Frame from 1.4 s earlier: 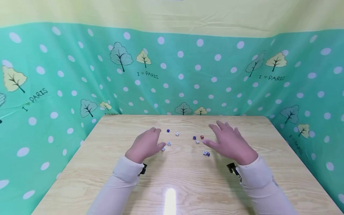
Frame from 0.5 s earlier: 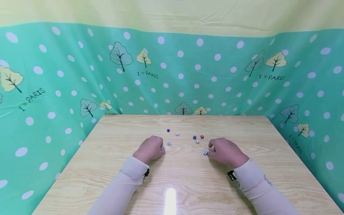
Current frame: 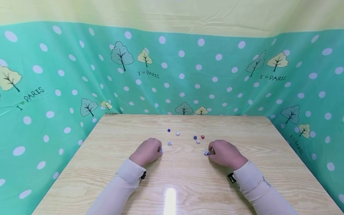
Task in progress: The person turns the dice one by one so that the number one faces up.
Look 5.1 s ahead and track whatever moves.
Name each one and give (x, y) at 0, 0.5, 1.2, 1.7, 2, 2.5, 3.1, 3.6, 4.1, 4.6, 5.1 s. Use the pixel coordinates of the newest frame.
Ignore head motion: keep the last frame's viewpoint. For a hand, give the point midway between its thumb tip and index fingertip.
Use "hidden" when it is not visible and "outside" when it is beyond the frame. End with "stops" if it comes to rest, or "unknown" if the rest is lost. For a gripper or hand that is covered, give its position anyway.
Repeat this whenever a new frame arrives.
white die: (161, 151) (157, 159) (157, 164) (158, 162) stops
left hand: (158, 155) (154, 163) (153, 168) (154, 166) stops

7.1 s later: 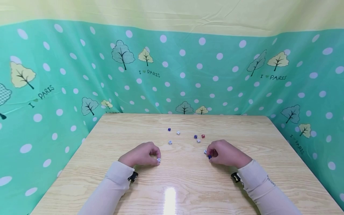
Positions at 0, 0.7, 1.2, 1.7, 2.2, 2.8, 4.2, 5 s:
dark blue die: (210, 157) (209, 157) (209, 157) (208, 157) (208, 157) (208, 157) (210, 156) (219, 150)
right hand: (208, 160) (208, 160) (208, 160) (207, 161) (207, 159) (207, 160) (209, 159) (219, 153)

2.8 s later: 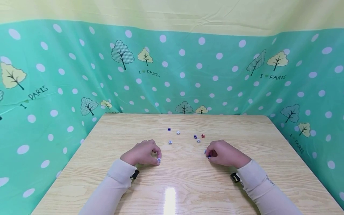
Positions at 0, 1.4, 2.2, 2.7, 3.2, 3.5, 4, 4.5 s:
dark blue die: (209, 156) (211, 156) (220, 150) (225, 149) (224, 148) hidden hidden hidden
right hand: (207, 160) (210, 158) (219, 153) (224, 152) (220, 151) (212, 152) (204, 153) (204, 156)

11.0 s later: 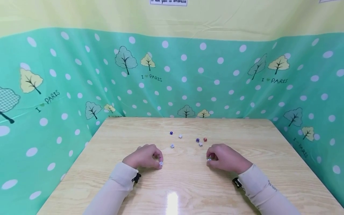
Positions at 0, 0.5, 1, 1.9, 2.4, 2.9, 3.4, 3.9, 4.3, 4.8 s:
white die: (209, 159) (209, 160) (209, 159) (209, 160) (209, 160) (210, 160) (210, 160) (211, 159) (215, 155) (226, 149)
right hand: (206, 163) (206, 163) (206, 163) (208, 162) (208, 163) (210, 162) (209, 163) (209, 162) (214, 158) (225, 151)

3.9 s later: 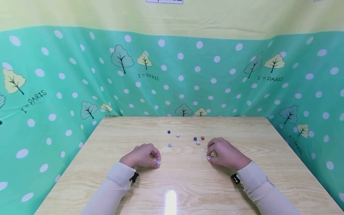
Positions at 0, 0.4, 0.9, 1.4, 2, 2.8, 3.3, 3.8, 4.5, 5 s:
white die: (209, 158) (213, 154) (224, 147) (226, 149) (227, 150) hidden hidden hidden hidden hidden
right hand: (207, 161) (211, 157) (223, 150) (226, 151) (226, 153) (218, 152) (202, 145) (193, 140) (195, 143) (196, 145)

